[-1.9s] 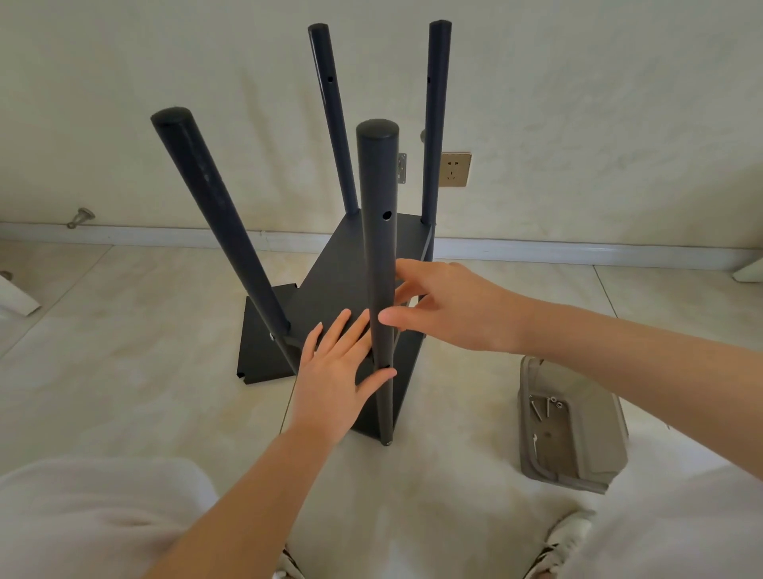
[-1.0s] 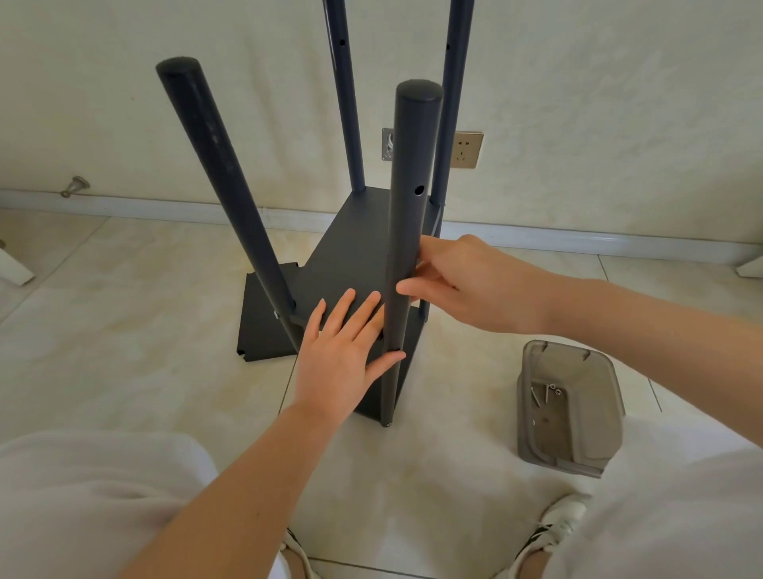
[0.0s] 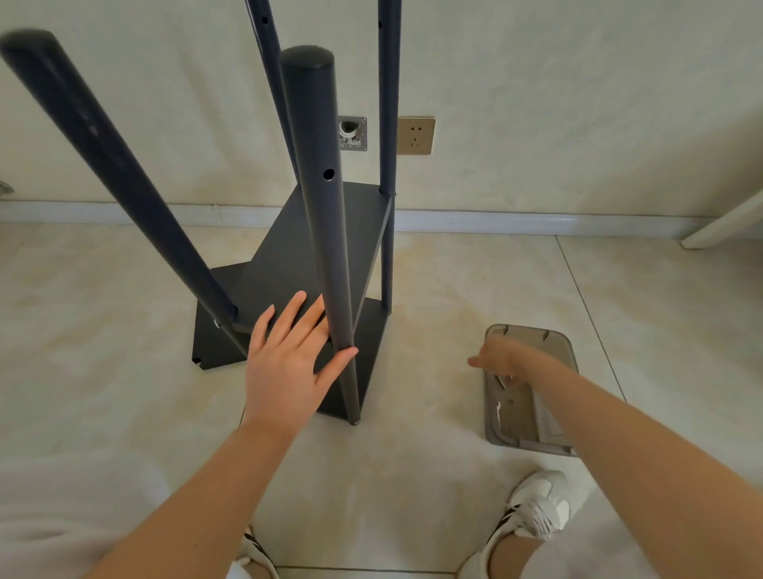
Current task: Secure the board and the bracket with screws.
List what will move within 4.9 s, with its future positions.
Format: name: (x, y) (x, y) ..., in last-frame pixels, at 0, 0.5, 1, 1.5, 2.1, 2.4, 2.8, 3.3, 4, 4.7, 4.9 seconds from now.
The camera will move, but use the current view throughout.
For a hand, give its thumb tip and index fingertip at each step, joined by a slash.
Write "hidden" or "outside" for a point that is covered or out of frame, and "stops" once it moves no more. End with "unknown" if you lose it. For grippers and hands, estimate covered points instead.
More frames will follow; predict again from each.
black four-legged shelf frame: (316, 257) (320, 256) (320, 258) (320, 254) (326, 250) (326, 251) (325, 251) (317, 254) (304, 255) stops
translucent grey plastic box: (532, 392) (523, 386) (446, 405) (432, 418) stops
silver screw: hidden hidden hidden hidden hidden hidden hidden (396, 346) (356, 361) stops
left hand: (348, 341)/(329, 314) (348, 342)/(329, 315) (349, 342)/(329, 313) (349, 342)/(331, 314) (348, 345)/(332, 317) (349, 343)/(331, 319) (350, 344)/(331, 318) (350, 345)/(331, 319) (344, 356)/(327, 311) stops
right hand: (472, 358)/(491, 370) (474, 394)/(490, 376) (392, 430)/(409, 399) (407, 399)/(409, 415) (401, 415)/(397, 401) (403, 425)/(400, 416) (414, 429)/(405, 422) (397, 355)/(391, 347) (360, 378)/(359, 365) (362, 380)/(356, 368) (362, 373)/(357, 363)

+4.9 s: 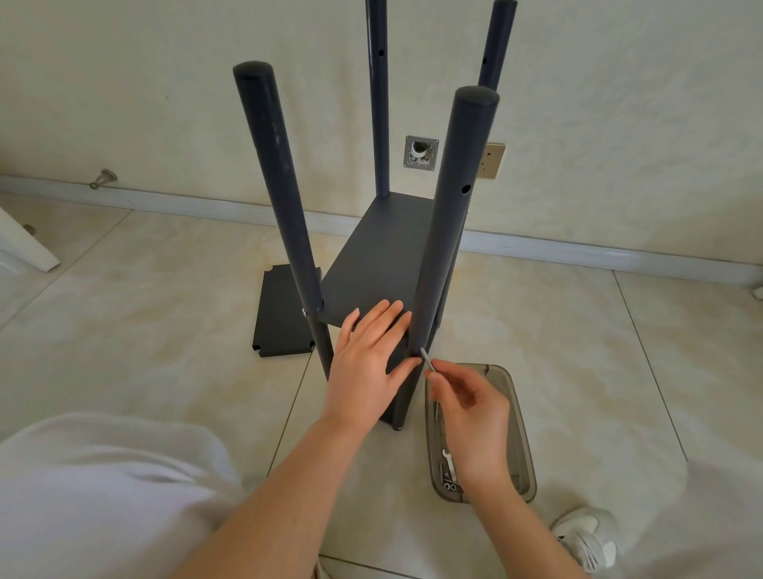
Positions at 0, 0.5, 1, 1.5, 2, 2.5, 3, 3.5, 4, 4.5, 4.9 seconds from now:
left hand: (415, 356)/(403, 313) (404, 348)/(406, 311) (399, 332)/(398, 324) (395, 326)/(395, 344) (397, 330)/(412, 340) (395, 331)/(409, 341) (395, 331)/(411, 338) (395, 330)/(406, 340) stops
right hand: (433, 374)/(432, 363) (427, 360)/(427, 351) (423, 360)/(424, 353) stops

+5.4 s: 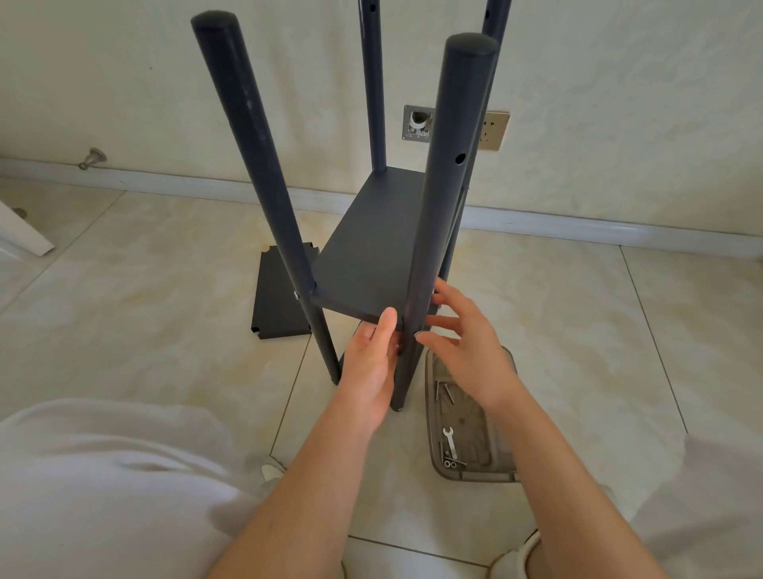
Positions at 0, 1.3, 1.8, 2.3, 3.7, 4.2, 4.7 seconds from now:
black four-legged shelf frame: (377, 241) (400, 240) (406, 240) (409, 238) (409, 236) (396, 243) (338, 253)
silver screw: (417, 335) (415, 333) (415, 335) (416, 336) (419, 334) (420, 335) (356, 328)
left hand: (392, 312)/(405, 316) (415, 337)/(397, 318) (419, 334)/(396, 314) (419, 332)/(399, 318) (422, 337)/(400, 311) (425, 330)/(402, 304) (362, 334)/(346, 314)
right hand: (418, 333)/(420, 280) (449, 349)/(437, 328) (454, 448)/(449, 447) (453, 451)/(449, 448) (507, 331)/(504, 340) (414, 317)/(403, 327) (382, 316)/(380, 321)

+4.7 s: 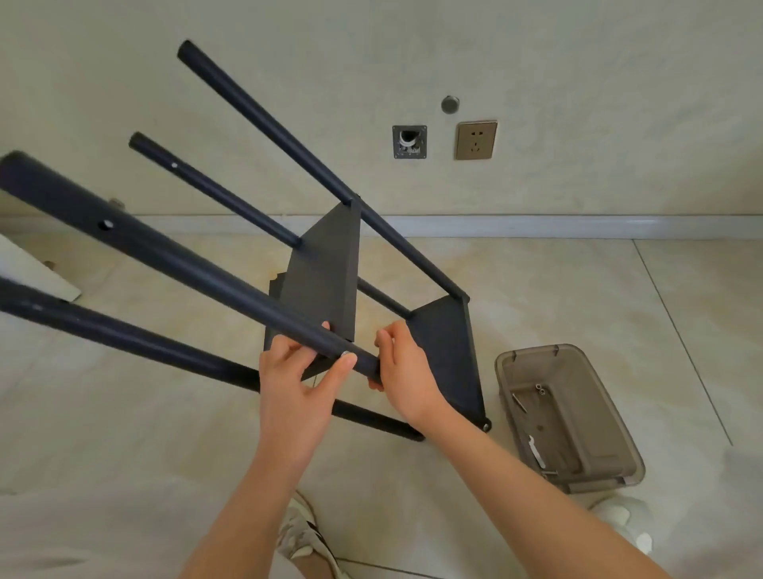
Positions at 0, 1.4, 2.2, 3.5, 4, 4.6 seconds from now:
black four-legged shelf frame: (325, 281) (362, 352) (368, 355) (373, 350) stops
left hand: (352, 360)/(338, 340) (369, 425)/(361, 417) (367, 434)/(365, 429) (374, 438)/(379, 370) (375, 433)/(379, 381) (376, 435)/(380, 381)
right hand: (377, 338)/(375, 344) (403, 391)/(405, 398) (403, 399)/(408, 409) (394, 408)/(403, 416) (373, 405)/(381, 415) (377, 412)/(372, 410)

